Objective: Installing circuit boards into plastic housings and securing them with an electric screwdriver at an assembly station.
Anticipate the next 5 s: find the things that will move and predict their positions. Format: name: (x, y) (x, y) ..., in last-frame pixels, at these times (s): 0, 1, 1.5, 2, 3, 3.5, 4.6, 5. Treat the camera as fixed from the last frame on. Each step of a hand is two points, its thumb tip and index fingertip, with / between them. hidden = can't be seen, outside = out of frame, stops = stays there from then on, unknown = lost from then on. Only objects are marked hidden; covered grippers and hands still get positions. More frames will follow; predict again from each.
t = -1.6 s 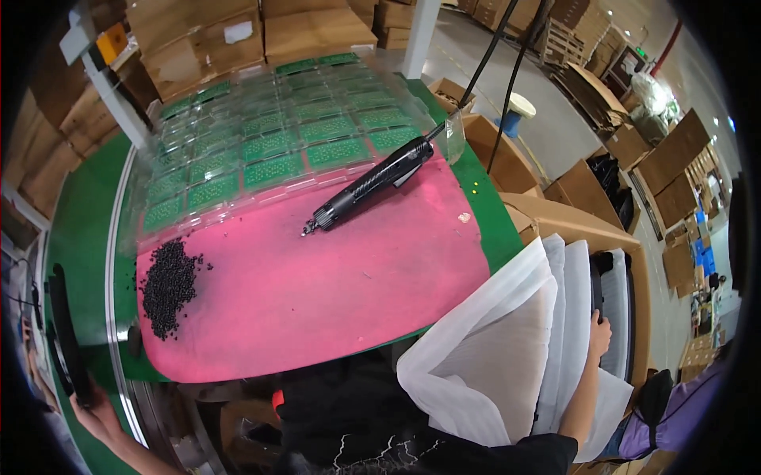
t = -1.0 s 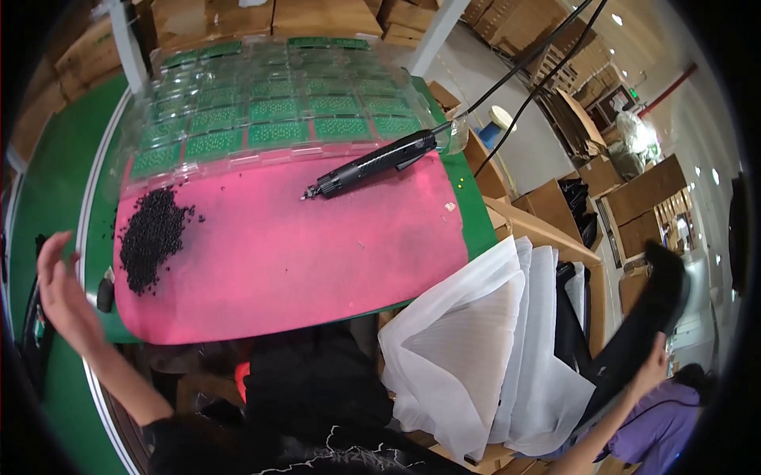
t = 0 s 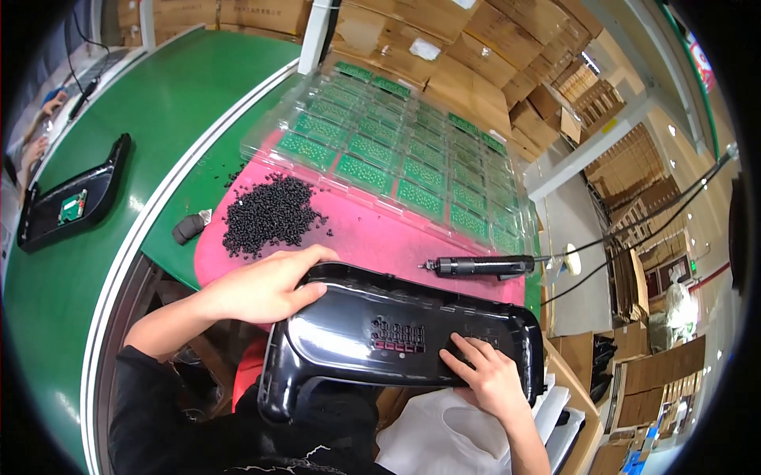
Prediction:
black plastic housing: (404, 332) (394, 310) stops
green circuit board: hidden (461, 130) (431, 145) (387, 356) (394, 303) stops
black electric screwdriver: (480, 266) (480, 266) (480, 266) (480, 266) (480, 266) (480, 266) (494, 244) (498, 232)
left hand: (323, 285)/(338, 261) (350, 266)/(366, 256) (369, 214)/(360, 145) (360, 361)/(368, 362) (351, 314)/(374, 277) (351, 313)/(374, 276) (360, 319)/(382, 269) (376, 294)/(384, 257)
right hand: (464, 388)/(448, 353) (453, 130)/(458, 124) (439, 237)/(436, 168) (420, 364)/(423, 344) (420, 332)/(431, 295) (420, 334)/(429, 294) (523, 220)/(535, 209) (532, 209)/(519, 198)

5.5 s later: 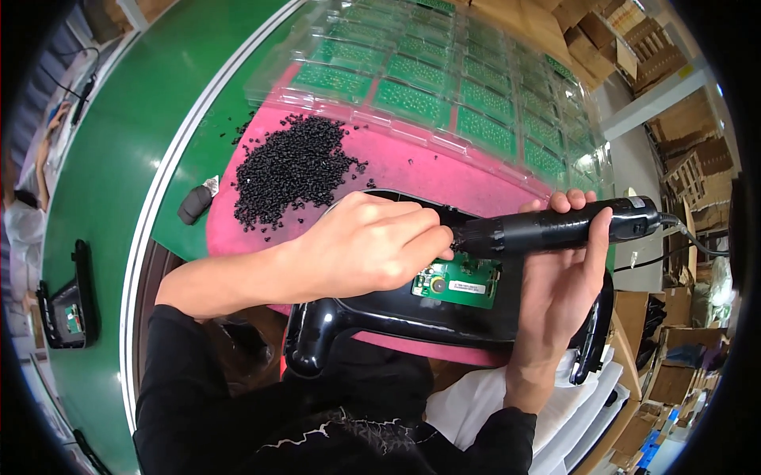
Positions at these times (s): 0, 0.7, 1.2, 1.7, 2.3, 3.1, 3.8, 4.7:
black electric screwdriver: (556, 229) (575, 257) (603, 299) (604, 276) (607, 261) (565, 308) (577, 295) (570, 271)
left hand: (430, 253)/(431, 239) (439, 265)/(435, 246) (423, 261)/(429, 252) (420, 288)/(429, 275) (425, 282)/(426, 269) (427, 275)/(430, 263) (421, 214)/(428, 204) (425, 266)/(416, 251)
right hand: (614, 213)/(591, 193) (644, 260)/(627, 218) (671, 319)/(647, 253) (645, 276)/(609, 233) (622, 267)/(582, 221) (631, 366)/(627, 272) (604, 315)/(607, 262) (576, 268)/(573, 230)

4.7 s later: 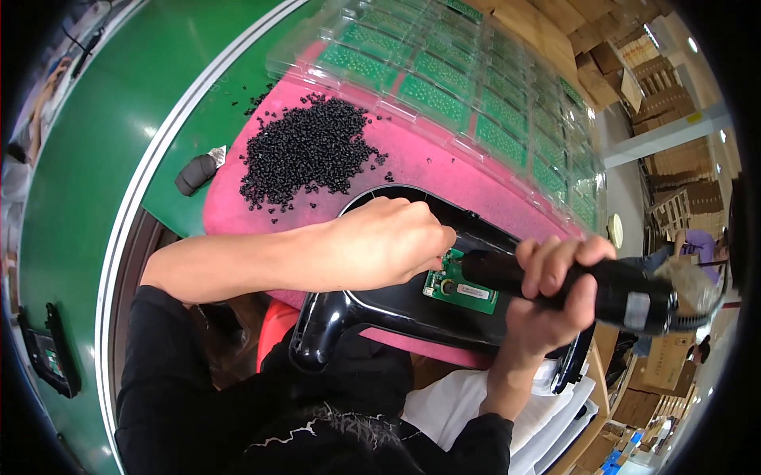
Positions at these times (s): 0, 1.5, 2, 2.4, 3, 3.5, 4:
black electric screwdriver: (565, 285) (568, 318) (571, 319) (572, 337) (594, 337) (590, 342) (594, 324)
left hand: (433, 266)/(425, 249) (452, 257)/(435, 243) (436, 280)/(432, 260) (443, 313)/(457, 268) (448, 202)/(445, 201) (456, 205)/(446, 203) (446, 203)/(440, 203)
right hand: (591, 283)/(585, 248) (549, 360)/(563, 289) (627, 351)/(615, 308) (635, 376)/(632, 327) (609, 345)/(612, 299) (611, 361)/(611, 310) (601, 330)/(602, 284)

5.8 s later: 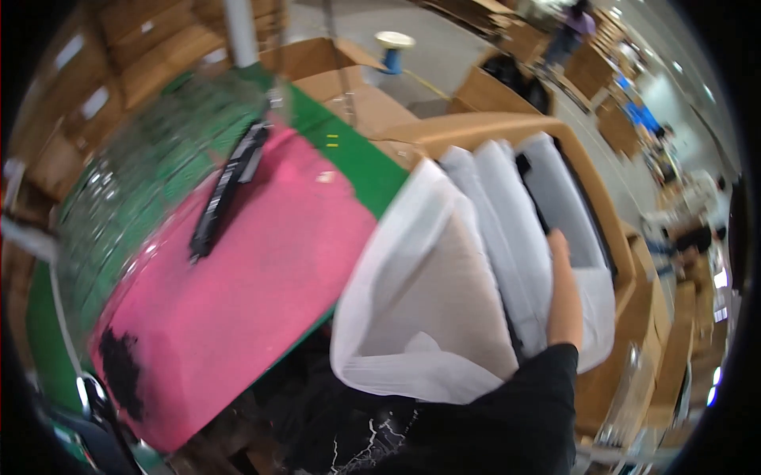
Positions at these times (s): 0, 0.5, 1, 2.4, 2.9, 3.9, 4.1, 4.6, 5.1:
black plastic housing: (535, 202) (548, 147) hidden (195, 371) (180, 346) stops
green circuit board: hidden (104, 472) outside stops
green circuit board: hidden hidden hidden (87, 176) (58, 314) (167, 367) (166, 353) (172, 344) (172, 345)
right hand: (543, 230)/(548, 231) (515, 127)/(541, 126) unknown

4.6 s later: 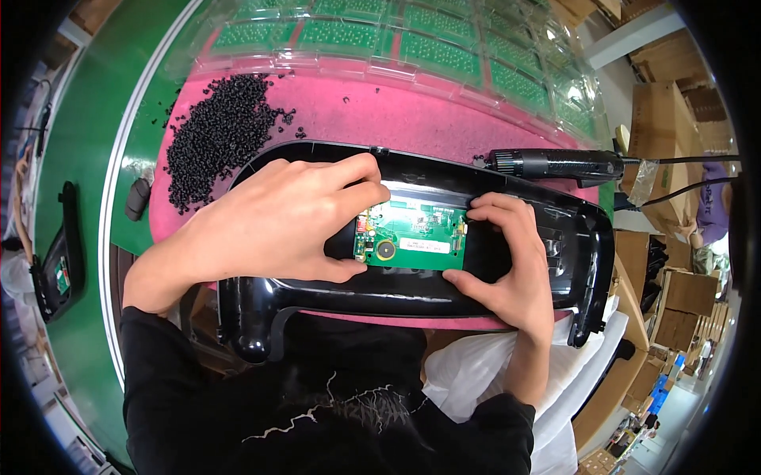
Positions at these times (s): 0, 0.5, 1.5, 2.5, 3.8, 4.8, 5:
green circuit board: (411, 235) (408, 234) (389, 242) stops
black electric screwdriver: (554, 165) (554, 165) (555, 163) (567, 222) (582, 261) (567, 240) (552, 264)
left hand: (343, 256)/(373, 198) (342, 254)/(369, 198) (292, 121)/(304, 101) (376, 215)/(388, 203) (352, 195)/(360, 182) (347, 256)/(344, 230) (357, 256)/(350, 220)
right hand: (459, 272)/(478, 216) (456, 270)/(473, 215) (617, 162)/(614, 142) (688, 254)/(653, 170) (697, 381)/(640, 201) (691, 318)/(601, 172) (688, 375)/(672, 234)

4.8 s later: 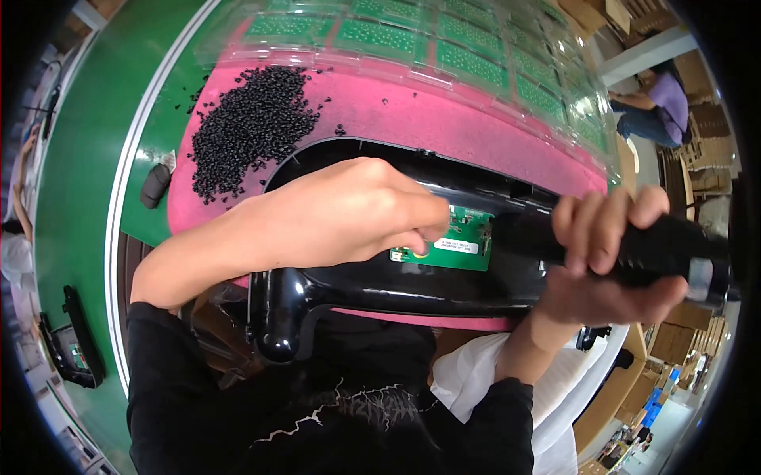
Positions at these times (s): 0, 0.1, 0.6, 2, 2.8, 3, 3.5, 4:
black electric screwdriver: (612, 247) (601, 263) (591, 259) (550, 246) (595, 275) (589, 282) (562, 252) (549, 212)
left hand: (424, 254)/(424, 230) (440, 255)/(436, 223) (438, 229)/(438, 203) (399, 185)/(441, 161) (428, 231)/(429, 212) (430, 229)/(435, 210) (419, 194)/(427, 169) (403, 198)/(427, 173)
right hand: (687, 298)/(641, 208) (688, 329)/(677, 250) (673, 353)/(673, 244) (585, 341)/(604, 150) (643, 380)/(688, 228) (628, 405)/(682, 242) (566, 344)/(610, 159) (554, 307)/(548, 95)

